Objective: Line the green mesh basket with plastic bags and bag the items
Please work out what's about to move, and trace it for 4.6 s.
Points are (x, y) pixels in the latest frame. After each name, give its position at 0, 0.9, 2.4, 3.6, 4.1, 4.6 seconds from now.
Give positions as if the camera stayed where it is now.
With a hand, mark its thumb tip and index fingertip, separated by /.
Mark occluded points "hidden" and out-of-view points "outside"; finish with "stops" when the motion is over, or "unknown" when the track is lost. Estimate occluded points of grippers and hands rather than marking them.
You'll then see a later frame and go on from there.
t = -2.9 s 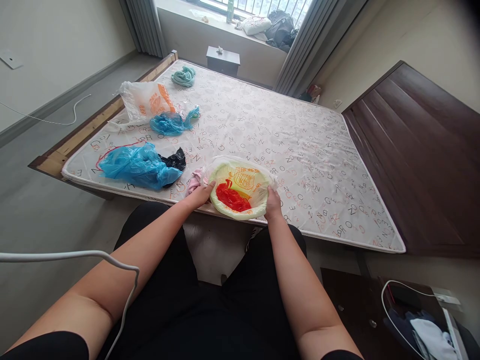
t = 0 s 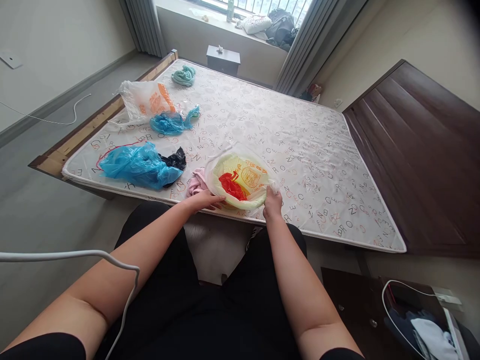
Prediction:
white plastic bag with orange print: (240, 179) (235, 167) (236, 168) (246, 171) stops
left hand: (227, 199)/(226, 197) (222, 181)/(220, 187) (228, 190)/(228, 195) (218, 177)/(214, 181) (220, 178)/(217, 177) (222, 182)/(219, 176)
right hand: (267, 185)/(269, 185) (253, 187)/(254, 186) (247, 193)/(246, 187) (267, 188)/(274, 183) (269, 186)/(276, 181) (270, 185)/(267, 189)

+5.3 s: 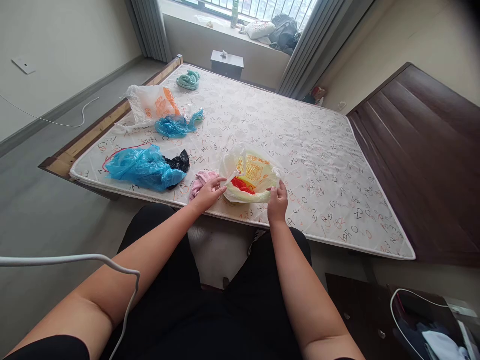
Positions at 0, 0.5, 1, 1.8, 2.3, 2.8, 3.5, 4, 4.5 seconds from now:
white plastic bag with orange print: (251, 174) (249, 176) (249, 176) (249, 174) (247, 176) (245, 176) (247, 178) (236, 177) (235, 177)
left hand: (228, 187)/(227, 181) (229, 192)/(228, 186) (222, 188)/(218, 190) (221, 182)/(219, 175) unknown
right hand: (274, 188)/(267, 189) (275, 187)/(267, 188) (274, 187)/(267, 188) (274, 188)/(266, 189) (273, 188)/(266, 189) (273, 188)/(266, 189) (271, 188)/(265, 190) (265, 190)/(262, 190) (267, 194)/(263, 191)

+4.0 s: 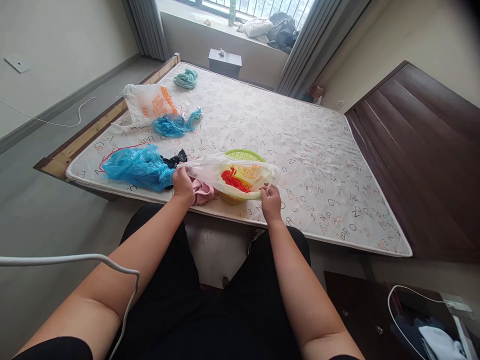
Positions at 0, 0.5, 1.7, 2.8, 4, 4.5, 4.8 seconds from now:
white plastic bag with orange print: (234, 176) (233, 176) (232, 179) (241, 188) (243, 192) (241, 184) (244, 181)
right hand: (263, 189)/(260, 189) (265, 193)/(261, 190) (285, 189)/(281, 188) (244, 181)/(237, 181) (254, 174)/(254, 179) (243, 187)/(241, 196) (238, 194)/(233, 201)

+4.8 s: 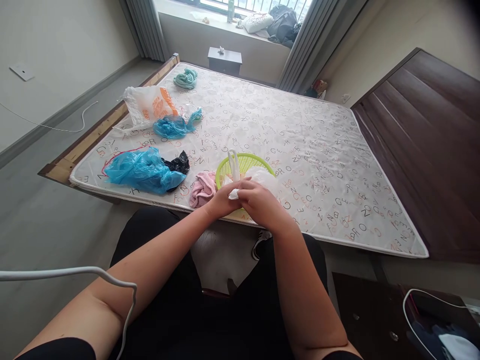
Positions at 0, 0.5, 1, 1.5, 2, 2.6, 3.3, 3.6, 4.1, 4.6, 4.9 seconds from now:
white plastic bag with orange print: (247, 184) (245, 187) (243, 194) (243, 195) (243, 194) (245, 196) (242, 196) (245, 187) (247, 185) (244, 190) (242, 192)
left hand: (251, 200)/(251, 191) (250, 201)/(240, 204) (248, 195)/(240, 205) (248, 193)/(246, 198) (249, 191)/(245, 197) (249, 198)/(249, 201) (239, 176)/(238, 180) (239, 179)/(238, 184) (238, 179)/(240, 180) (240, 182)/(240, 187) (242, 184)/(242, 184)
right hand: (241, 198)/(236, 205) (241, 191)/(238, 197) (249, 187)/(240, 179) (251, 189)/(241, 179) (247, 193)/(238, 178) (251, 179)/(252, 169) (252, 179)/(250, 180) (236, 197)/(232, 200) (237, 200)/(230, 202) (246, 189)/(239, 190) (248, 187)/(241, 187)

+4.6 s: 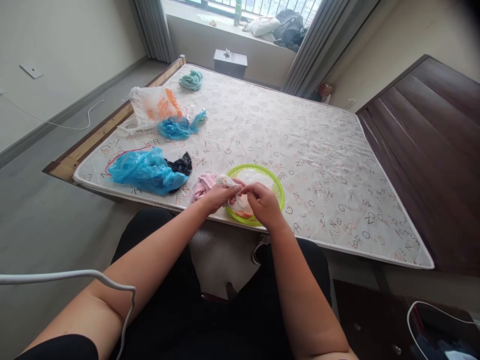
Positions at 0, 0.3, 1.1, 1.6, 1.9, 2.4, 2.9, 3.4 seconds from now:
white plastic bag with orange print: (247, 194) (245, 196) (244, 201) (248, 205) (251, 206) (258, 200) (254, 195) (246, 202)
left hand: (243, 186)/(243, 190) (245, 188)/(245, 188) (242, 199)/(248, 195) (246, 199)/(250, 198) (241, 199)/(257, 200) (239, 214)/(251, 217) (227, 220)/(239, 222) (234, 215)/(236, 194)
right hand: (249, 193)/(242, 194) (252, 191)/(244, 191) (247, 195)/(241, 185) (246, 189)/(246, 198) (252, 186)/(255, 192) (279, 176)/(285, 186) (305, 179)/(303, 188) (254, 211)/(252, 204)

